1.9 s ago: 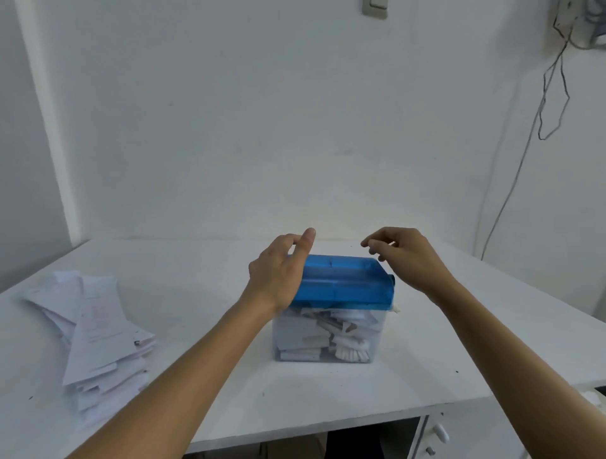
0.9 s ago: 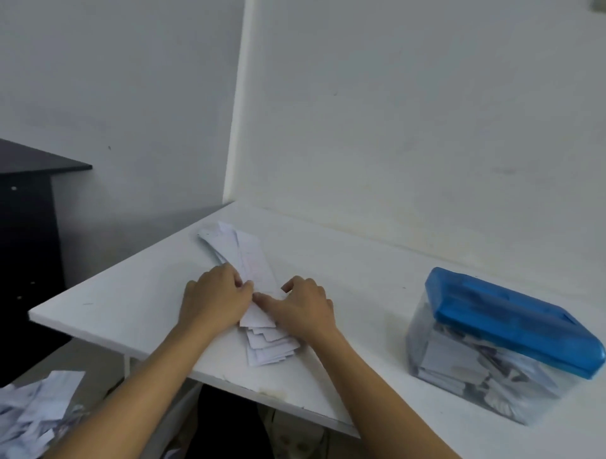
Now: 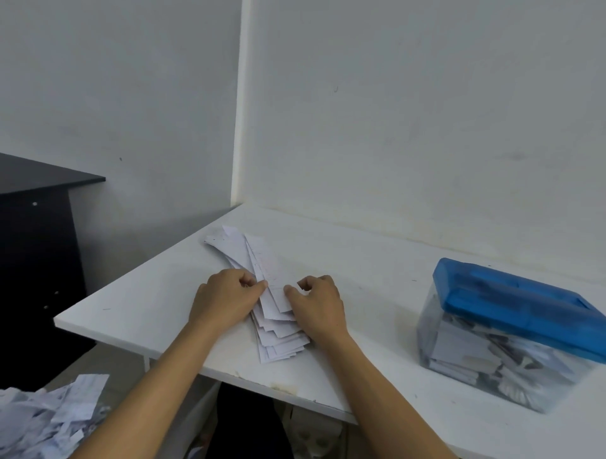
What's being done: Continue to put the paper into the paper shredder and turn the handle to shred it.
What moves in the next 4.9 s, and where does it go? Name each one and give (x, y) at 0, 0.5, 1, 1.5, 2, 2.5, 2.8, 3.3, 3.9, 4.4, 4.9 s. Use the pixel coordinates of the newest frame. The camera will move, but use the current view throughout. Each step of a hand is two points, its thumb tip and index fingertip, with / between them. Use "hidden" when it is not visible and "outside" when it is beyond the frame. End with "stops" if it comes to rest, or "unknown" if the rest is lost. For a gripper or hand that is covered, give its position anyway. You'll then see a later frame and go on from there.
white paper strips: (268, 275) (265, 261) (305, 232) (282, 254) (273, 272) (309, 271) (325, 256) (412, 210) (519, 237) (519, 253) (522, 259)
left hand: (263, 280)/(256, 292) (253, 256)/(255, 258) (295, 243)/(293, 237) (281, 236)/(285, 234) (267, 270)/(285, 264) (301, 254)/(316, 255) (317, 251)/(331, 239) (399, 181)/(419, 178) (497, 242)/(502, 225) (488, 259)/(494, 241) (495, 257)/(488, 253)
right hand: (288, 285)/(293, 288) (291, 277)/(284, 288) (303, 254)/(310, 261) (303, 258)/(286, 258) (329, 253)/(331, 240) (319, 265)/(322, 254) (331, 257)/(337, 243) (423, 225)/(429, 194) (509, 254)/(503, 245) (515, 263)/(514, 262) (512, 270)/(510, 267)

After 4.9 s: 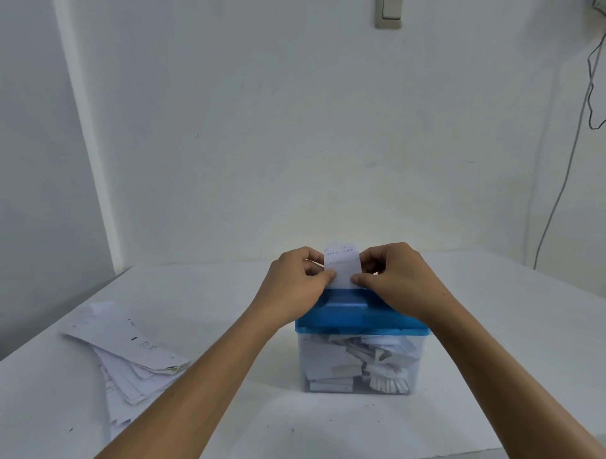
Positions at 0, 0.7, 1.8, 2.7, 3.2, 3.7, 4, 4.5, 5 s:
white paper strips: (342, 264) (344, 262) (351, 271) stops
shredder crank handle: hidden hidden (434, 343) (428, 276) (431, 337) (446, 289) (428, 279) (431, 332) (443, 289)
left hand: (334, 266)/(329, 263) (340, 271)/(320, 243) (346, 272)/(339, 253) (397, 306)/(333, 243) (389, 310)/(328, 245) (389, 314)/(340, 244) (388, 312)/(335, 242) (391, 310)/(330, 238) (392, 311)/(336, 253)
right hand: (351, 272)/(353, 270) (350, 277)/(352, 243) (428, 355)/(436, 352) (427, 249)/(427, 254) (424, 319)/(424, 345) (442, 279)/(443, 290) (419, 255)/(427, 258) (431, 332)/(421, 340) (447, 256)/(441, 287)

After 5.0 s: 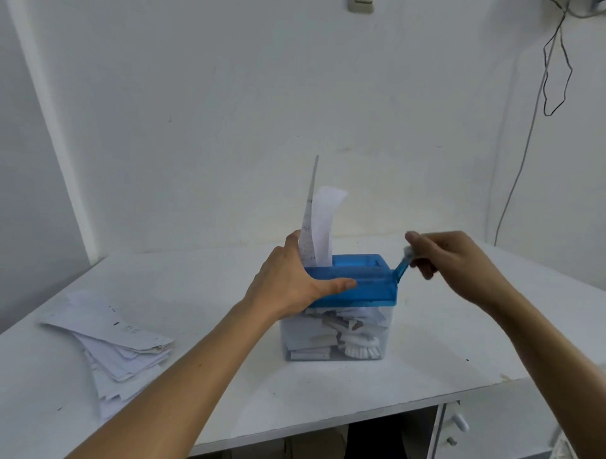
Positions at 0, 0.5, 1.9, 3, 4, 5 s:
shredder crank handle: (404, 262) (389, 261) (397, 285) (390, 260) (402, 260) (404, 300)
left hand: (360, 283)/(311, 234) (358, 284)/(309, 243) stops
right hand: (407, 233)/(403, 261) (377, 239)/(388, 263) (392, 282)/(385, 292) (380, 233)/(385, 251) (401, 230)/(400, 255) (409, 310)/(410, 332)

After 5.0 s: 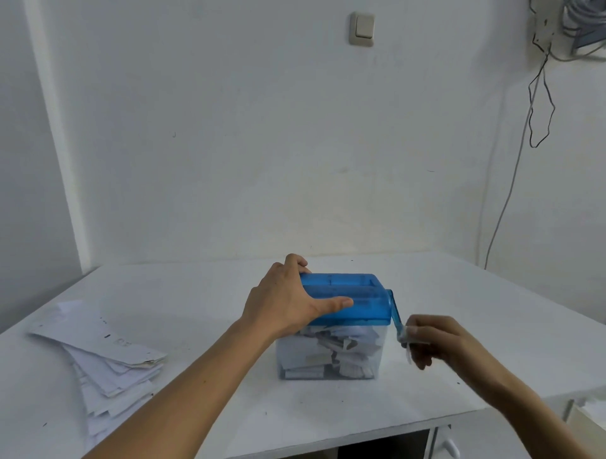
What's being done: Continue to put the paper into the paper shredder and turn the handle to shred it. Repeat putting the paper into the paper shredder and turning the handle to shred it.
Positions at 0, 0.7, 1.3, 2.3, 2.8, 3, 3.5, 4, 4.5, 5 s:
white paper strips with black writing: (96, 341) (96, 341) (96, 341) (96, 341) (96, 341) (89, 342) (100, 336) (138, 310) (223, 233) (337, 234)
shredder crank handle: (398, 322) (385, 280) (390, 317) (393, 322) stops
left hand: (353, 298)/(310, 262) (352, 301)/(311, 264) (353, 299)/(311, 263) (257, 281)/(249, 263) (86, 360)/(85, 349) (101, 360)/(91, 359) (99, 357)/(93, 353) (135, 302)/(134, 313) (227, 240)/(226, 223) (338, 251)/(335, 231)
right hand: (403, 331)/(403, 353) (377, 253)/(376, 267) (375, 321)/(370, 329) (244, 274)/(241, 281) (138, 348)/(136, 342) (131, 364)/(137, 356) (156, 333)/(147, 344) (156, 313)/(146, 313) (242, 240)/(236, 230) (350, 245)/(347, 238)

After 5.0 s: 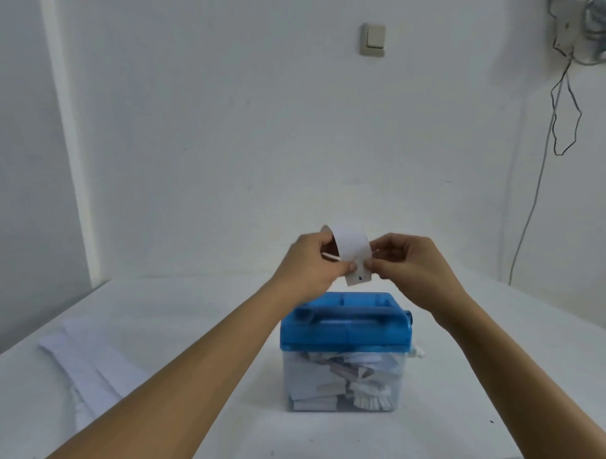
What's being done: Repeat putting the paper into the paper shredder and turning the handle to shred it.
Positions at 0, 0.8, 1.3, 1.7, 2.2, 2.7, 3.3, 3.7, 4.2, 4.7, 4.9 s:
white paper strips with black writing: (351, 249) (370, 277) (370, 282) (371, 285) (375, 291) (382, 287) (376, 290) (380, 294) (387, 297) stops
shredder crank handle: (414, 346) (414, 346) (414, 346) (410, 351) (417, 364) (419, 366) (418, 360) (423, 368) (424, 346) (435, 340) (431, 315)
left hand: (352, 268)/(349, 245) (363, 299)/(360, 289) (369, 296)/(364, 299) (366, 293)/(356, 301) (368, 298)/(360, 301) (374, 302)/(369, 302) (371, 299)/(362, 304) (370, 299)/(357, 306) (413, 320)/(372, 303) (412, 324)/(375, 300) (409, 321)/(376, 299)
right hand: (365, 261)/(362, 254) (373, 291)/(373, 277) (375, 290)/(376, 275) (398, 371)/(389, 338) (409, 366)/(415, 364) (374, 296)/(378, 299) (419, 364)/(412, 346) (410, 369)/(418, 364) (421, 362)/(426, 366) (429, 358)/(424, 338) (420, 293)/(420, 297)

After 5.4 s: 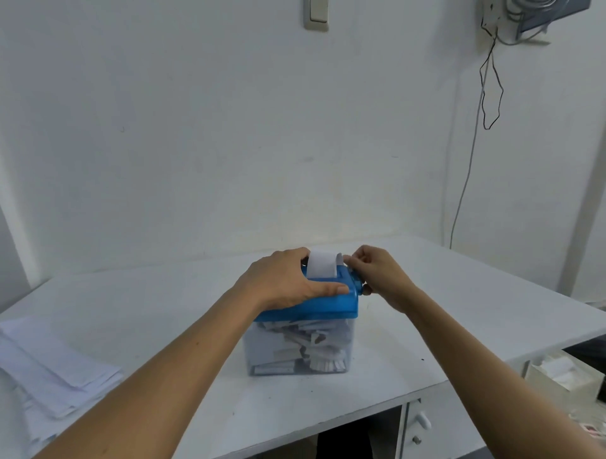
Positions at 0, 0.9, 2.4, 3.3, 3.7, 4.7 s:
shredder crank handle: (354, 274) (366, 284) (360, 315) (357, 285) (360, 316) (358, 286)
left hand: (348, 286)/(322, 267) (348, 304)/(312, 286) (342, 296)/(309, 273) (342, 294)/(321, 273) (343, 295)/(317, 273) (333, 297)/(315, 267)
right hand: (342, 256)/(349, 268) (364, 271)/(374, 296) (358, 297)/(359, 328) (344, 273)/(344, 288) (355, 295)/(356, 328) (345, 273)/(343, 286)

